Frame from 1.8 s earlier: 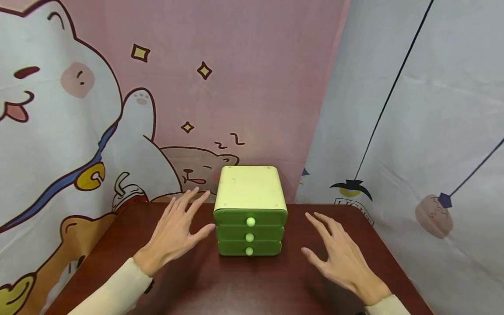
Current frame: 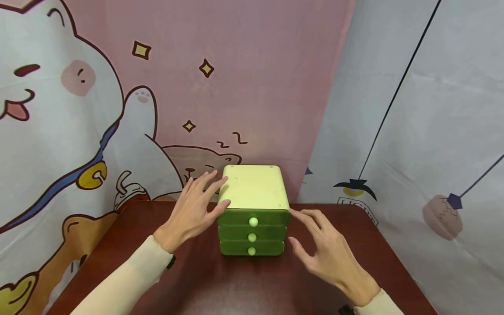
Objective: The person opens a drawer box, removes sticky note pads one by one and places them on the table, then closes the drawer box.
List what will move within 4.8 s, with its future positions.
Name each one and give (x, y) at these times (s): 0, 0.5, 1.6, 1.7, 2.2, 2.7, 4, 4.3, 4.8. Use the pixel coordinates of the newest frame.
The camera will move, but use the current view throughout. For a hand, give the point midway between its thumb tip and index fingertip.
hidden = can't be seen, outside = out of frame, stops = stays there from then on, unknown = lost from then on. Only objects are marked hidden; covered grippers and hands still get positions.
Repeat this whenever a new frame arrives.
left hand: (233, 190) (236, 188) (240, 183) stops
right hand: (296, 225) (285, 226) (264, 226) (261, 226) (253, 229) (253, 230) (254, 229) (255, 230) (254, 236)

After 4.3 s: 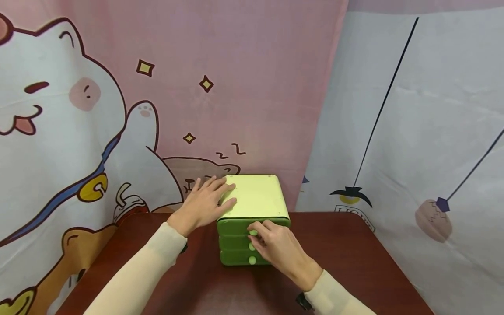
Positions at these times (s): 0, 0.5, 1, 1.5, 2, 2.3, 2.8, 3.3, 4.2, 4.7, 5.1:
green drawer box with pale yellow top: (253, 215) (253, 215) (253, 215) (253, 215) (253, 215) (255, 212) (258, 207) stops
green drawer with round knob: (254, 227) (253, 230) (254, 230) (254, 231) (254, 231) (257, 228) (261, 225) (262, 228) (264, 233) stops
right hand: (255, 237) (254, 242) (257, 243) (258, 243) (258, 243) (261, 240) (266, 240) (268, 247) (270, 258) stops

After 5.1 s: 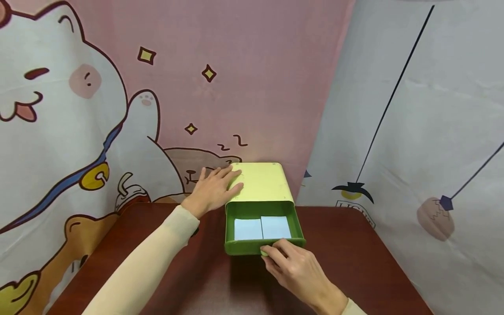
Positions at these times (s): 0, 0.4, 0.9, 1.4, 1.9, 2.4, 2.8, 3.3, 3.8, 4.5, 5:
right hand: (268, 254) (269, 257) (269, 265) (269, 270) (268, 273) (269, 272) (275, 262) (276, 239) (269, 227) (253, 231) (249, 242)

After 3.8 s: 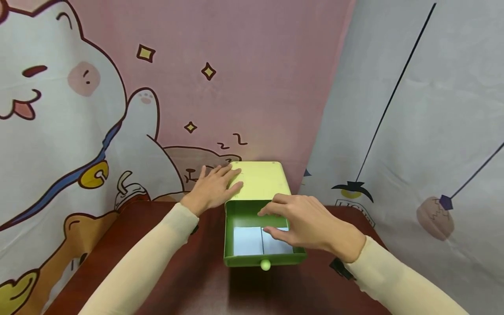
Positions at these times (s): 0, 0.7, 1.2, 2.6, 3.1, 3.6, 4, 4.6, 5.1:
right hand: (268, 226) (253, 230) (248, 241) (247, 249) (247, 249) (246, 247) (246, 247) (247, 243) (248, 239)

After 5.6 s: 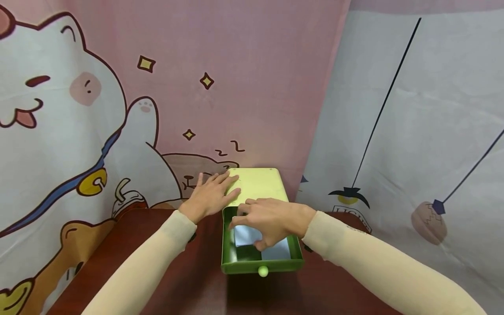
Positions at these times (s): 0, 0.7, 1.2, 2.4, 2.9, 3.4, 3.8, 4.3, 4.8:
light blue sticky note pad: (248, 233) (258, 218) (271, 206) (299, 193) (302, 192) (309, 194) (311, 196) (318, 200) (320, 205)
right hand: (248, 238) (258, 223) (271, 213) (302, 197) (306, 196) (312, 197) (314, 199) (321, 202) (323, 207)

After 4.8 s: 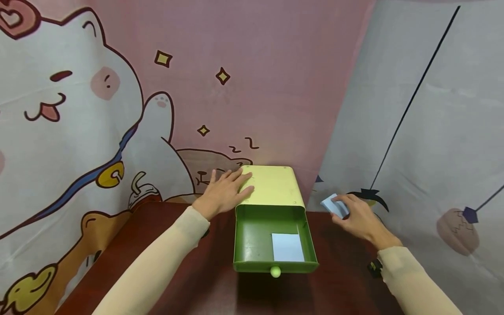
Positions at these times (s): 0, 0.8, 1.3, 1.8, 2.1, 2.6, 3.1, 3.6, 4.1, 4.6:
light blue sticky note pad: (335, 207) (338, 216) (338, 223) (337, 228) stops
right hand: (339, 208) (341, 218) (342, 225) (342, 230) (341, 230) (340, 230) (338, 231) (340, 231) (339, 232) (342, 229)

